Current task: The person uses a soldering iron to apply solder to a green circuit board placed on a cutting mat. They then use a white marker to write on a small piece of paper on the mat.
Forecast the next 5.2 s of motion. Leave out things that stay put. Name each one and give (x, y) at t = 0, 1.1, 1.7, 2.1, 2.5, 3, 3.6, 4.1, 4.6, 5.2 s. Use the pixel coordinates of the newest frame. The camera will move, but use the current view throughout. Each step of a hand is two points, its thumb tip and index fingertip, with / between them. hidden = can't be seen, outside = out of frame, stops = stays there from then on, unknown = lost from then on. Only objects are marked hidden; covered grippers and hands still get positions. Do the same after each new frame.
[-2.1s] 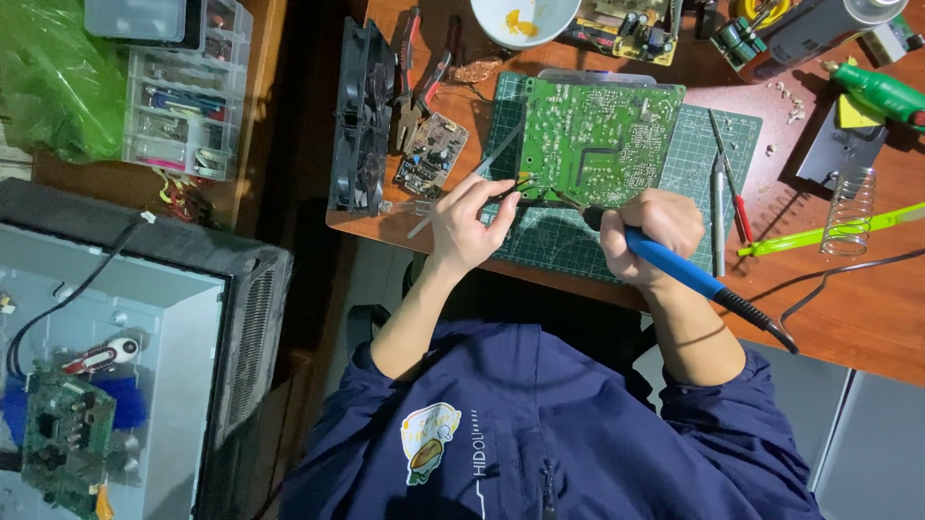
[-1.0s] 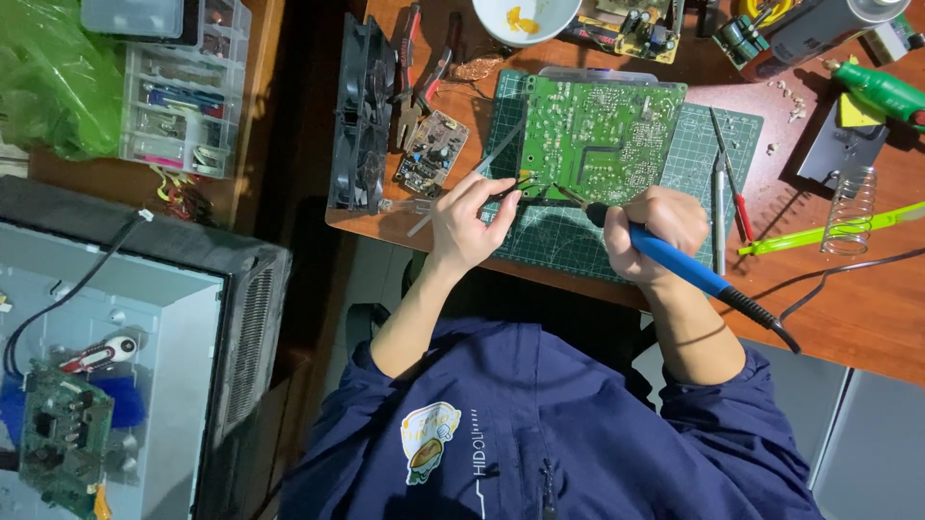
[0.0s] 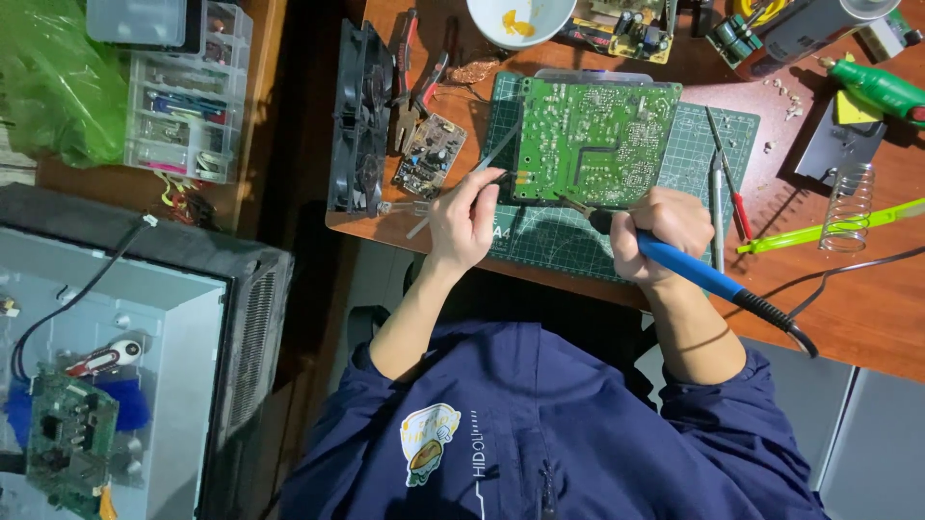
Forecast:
blue soldering iron: (673, 259) (663, 260) (694, 259) (811, 326) (786, 357) (801, 349) (809, 296) (806, 260) (767, 253) (767, 253)
black tweezers: (502, 179) (497, 188) (499, 196) (519, 197) (631, 235) (644, 220) (655, 238) (667, 224) (660, 198) (676, 162)
left hand: (489, 186)/(503, 179) (493, 188)/(503, 195) (515, 195)/(509, 190) (530, 195)/(528, 190) (641, 235)/(649, 225) (649, 225)/(657, 212) (663, 245)/(678, 227) (660, 243)/(669, 243) (667, 224)/(680, 223) (683, 198)/(691, 190)
right hand: (623, 207)/(633, 237) (611, 206)/(620, 236) (649, 194)/(652, 223) (786, 277)/(781, 267) (771, 310)/(781, 294) (806, 295)/(805, 288) (820, 248)/(825, 250) (806, 214)/(844, 236) (722, 244)/(734, 255) (695, 217)/(710, 222)

